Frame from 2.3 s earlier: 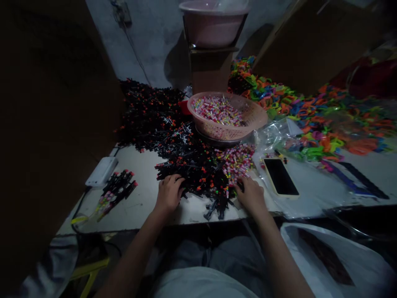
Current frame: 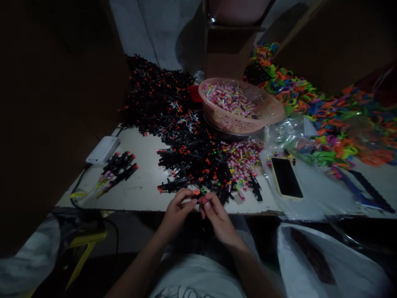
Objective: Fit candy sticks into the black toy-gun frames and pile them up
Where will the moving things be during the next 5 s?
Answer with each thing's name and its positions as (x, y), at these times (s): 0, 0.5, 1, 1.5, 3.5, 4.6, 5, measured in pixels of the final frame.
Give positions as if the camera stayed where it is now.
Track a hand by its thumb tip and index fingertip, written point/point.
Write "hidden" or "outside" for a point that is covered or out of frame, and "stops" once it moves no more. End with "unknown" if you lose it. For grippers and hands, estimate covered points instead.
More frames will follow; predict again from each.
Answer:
black toy-gun frame: (198, 197) (181, 194) (187, 191) (176, 189) (172, 215) (145, 169) (142, 174)
colorful candy stick: (203, 200) (197, 199) (192, 203) (197, 200) (190, 214) (125, 191) (126, 191)
left hand: (196, 200)/(195, 195) (191, 197)/(177, 185) (191, 196)/(187, 187) (191, 199)/(186, 192) (194, 208)/(193, 199) (158, 178)/(152, 167) (171, 190)/(170, 184)
right hand: (207, 202)/(200, 204) (198, 202)/(197, 200) (195, 207)/(191, 205) (201, 203)/(199, 200) (201, 211)/(200, 205) (256, 184)/(253, 181) (238, 177)/(243, 181)

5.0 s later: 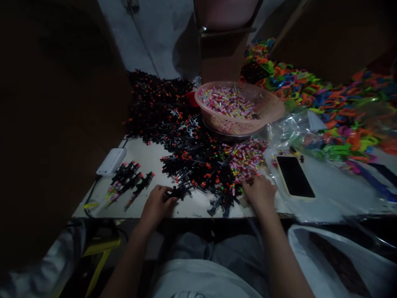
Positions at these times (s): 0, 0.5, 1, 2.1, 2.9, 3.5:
black toy-gun frame: (177, 194) (187, 210) (184, 198) (187, 201) hidden hidden
colorful candy stick: (250, 181) (213, 203) (210, 209) (207, 213) hidden hidden
black toy-gun frame: hidden hidden hidden hidden (183, 189) (182, 203)
colorful candy stick: hidden hidden hidden hidden (248, 190) (206, 212)
left hand: (175, 196)/(174, 190) (184, 215)/(181, 198) (195, 203)/(186, 192) (201, 208)/(199, 200) (182, 193)/(180, 185) (193, 206)/(187, 200)
right hand: (242, 179)/(248, 182) (216, 205)/(212, 198) (211, 211)/(208, 207) (204, 212)/(206, 215) (247, 191)/(248, 189) (205, 214)/(199, 205)

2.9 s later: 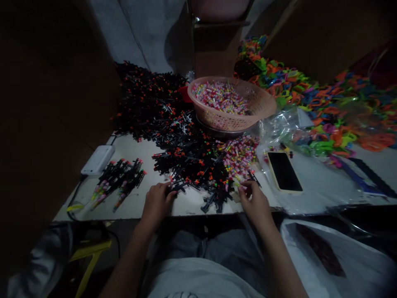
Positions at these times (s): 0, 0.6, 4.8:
black toy-gun frame: (176, 187) (174, 202) hidden
colorful candy stick: (241, 186) (198, 210) hidden
left hand: (174, 192)/(172, 184) (186, 204)/(179, 199) (154, 192)/(158, 190)
right hand: (239, 188)/(240, 185) (198, 212)/(191, 203) unknown

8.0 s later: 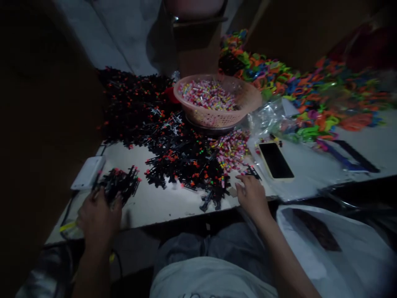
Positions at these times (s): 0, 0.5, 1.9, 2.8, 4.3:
black toy-gun frame: hidden (189, 187) (178, 210) (178, 209) hidden
colorful candy stick: hidden (230, 175) (204, 212) (206, 211) hidden
right hand: (237, 184)/(235, 177) (230, 175)/(228, 171) (207, 212)/(204, 210) (206, 214)/(207, 216) (224, 192)/(221, 186)

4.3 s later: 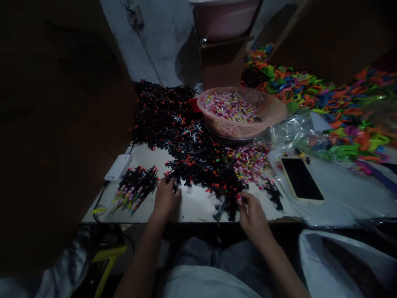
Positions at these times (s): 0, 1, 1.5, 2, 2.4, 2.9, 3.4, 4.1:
black toy-gun frame: (172, 180) (191, 205) (187, 209) (190, 209) (147, 176) hidden hidden hidden
colorful candy stick: (240, 199) (212, 215) (210, 216) (212, 216) hidden hidden hidden hidden
black toy-gun frame: hidden hidden hidden hidden hidden (180, 182) (194, 209) (185, 203)
colorful candy stick: hidden hidden hidden hidden hidden (248, 181) (208, 217) (214, 213)
left hand: (179, 188)/(176, 179) (203, 212)/(198, 206) (203, 216)/(196, 209) (206, 211)/(205, 207) (157, 183)/(153, 180) (180, 187)/(175, 176) (187, 209)/(189, 199) (196, 208)/(192, 201)
right hand: (241, 201)/(237, 195) (213, 217)/(211, 215) (210, 221)/(207, 217) (210, 218)/(209, 219) (252, 177)/(252, 174) (248, 184)/(247, 177) (207, 219)/(206, 217) (213, 214)/(208, 211)

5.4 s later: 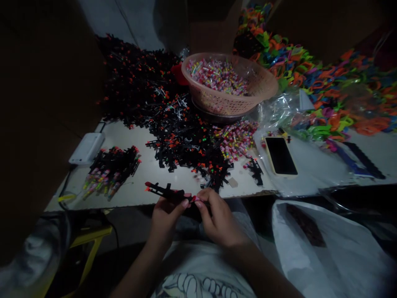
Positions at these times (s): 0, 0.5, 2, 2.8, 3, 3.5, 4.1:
black toy-gun frame: hidden hidden (156, 157) (166, 181) (168, 186) (166, 193) (169, 189)
colorful candy stick: hidden hidden (228, 151) (188, 192) (195, 193) (194, 194) (191, 196)
left hand: (188, 201)/(182, 193) (187, 200)/(182, 192) (159, 161)/(154, 153) (177, 188)/(167, 179) (184, 193)/(176, 185) (187, 197)/(175, 189) (186, 192)/(186, 189)
right hand: (200, 202)/(197, 205) (197, 205)/(193, 205) (224, 151)/(226, 153) (191, 194)/(184, 189) (196, 196)/(194, 190) (199, 197)/(193, 196) (190, 197)/(190, 198)

